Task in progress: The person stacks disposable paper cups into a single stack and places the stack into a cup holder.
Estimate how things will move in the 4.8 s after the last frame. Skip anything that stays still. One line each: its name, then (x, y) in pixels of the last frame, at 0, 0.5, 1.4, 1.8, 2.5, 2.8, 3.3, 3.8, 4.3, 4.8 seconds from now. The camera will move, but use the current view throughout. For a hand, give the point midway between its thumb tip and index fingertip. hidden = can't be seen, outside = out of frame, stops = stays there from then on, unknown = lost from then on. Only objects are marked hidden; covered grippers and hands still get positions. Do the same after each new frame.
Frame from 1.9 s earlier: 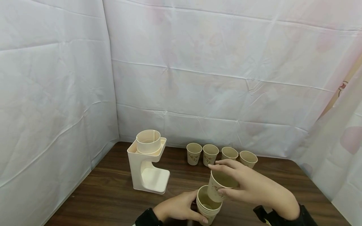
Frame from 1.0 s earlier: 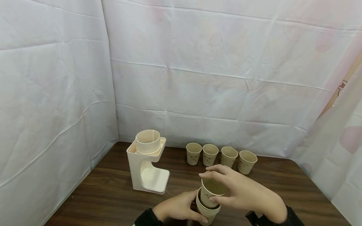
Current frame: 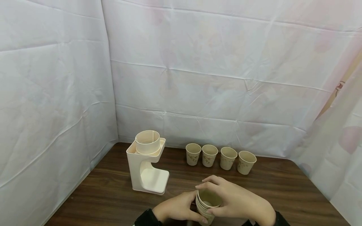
right hand: (201, 204) (200, 205) (203, 203) (206, 197) (221, 182) (230, 172) (241, 164) (245, 158) (245, 155) (243, 154)

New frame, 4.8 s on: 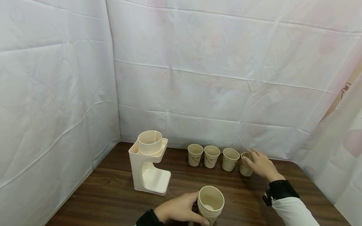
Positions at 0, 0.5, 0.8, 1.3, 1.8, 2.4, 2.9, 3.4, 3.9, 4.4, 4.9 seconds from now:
beige printed paper cup: (246, 164) (246, 164) (246, 164) (247, 164) (249, 166) (248, 164) (246, 165) (237, 170) (230, 179) (218, 187) (214, 189)
right hand: (245, 155) (244, 156) (244, 157) (244, 157) (246, 158) (244, 157) (240, 158) (230, 165) (224, 176) (211, 186) (206, 190)

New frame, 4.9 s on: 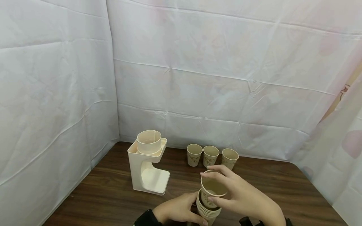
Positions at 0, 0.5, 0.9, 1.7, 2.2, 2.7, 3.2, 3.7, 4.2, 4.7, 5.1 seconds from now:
beige printed paper cup: (213, 190) (211, 195) (211, 198) stops
right hand: (206, 190) (202, 197) (202, 201) (202, 204) (204, 202) (211, 197) (218, 185) (222, 175) (224, 166) (225, 162) (226, 160)

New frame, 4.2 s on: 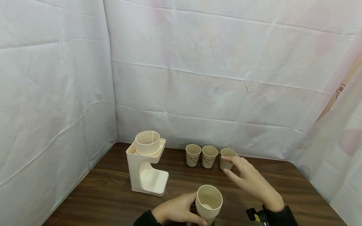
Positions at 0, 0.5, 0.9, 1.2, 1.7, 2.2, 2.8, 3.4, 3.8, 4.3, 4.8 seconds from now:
beige printed paper cup: (227, 159) (227, 159) (227, 159) (227, 159) (226, 160) (226, 160) (226, 160) (227, 161) (228, 161) (230, 166) (230, 169)
right hand: (223, 165) (224, 162) (225, 160) (226, 158) (225, 154) (223, 152) (223, 153) (223, 155) (224, 155) (226, 159) (225, 163)

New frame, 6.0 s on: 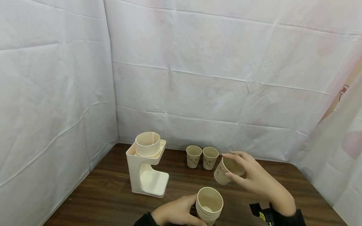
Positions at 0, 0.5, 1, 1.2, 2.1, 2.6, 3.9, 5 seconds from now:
beige printed paper cup: (227, 170) (225, 178) (219, 186) (216, 189) (213, 196) (211, 199) stops
right hand: (225, 167) (224, 177) (216, 186) (213, 189) (205, 199) (203, 204) (205, 204) (215, 179)

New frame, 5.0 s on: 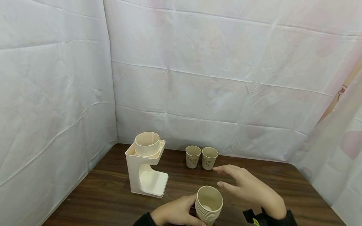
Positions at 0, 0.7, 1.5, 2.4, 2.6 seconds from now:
right hand: (215, 179) (216, 166) (211, 156) (204, 153) (203, 154)

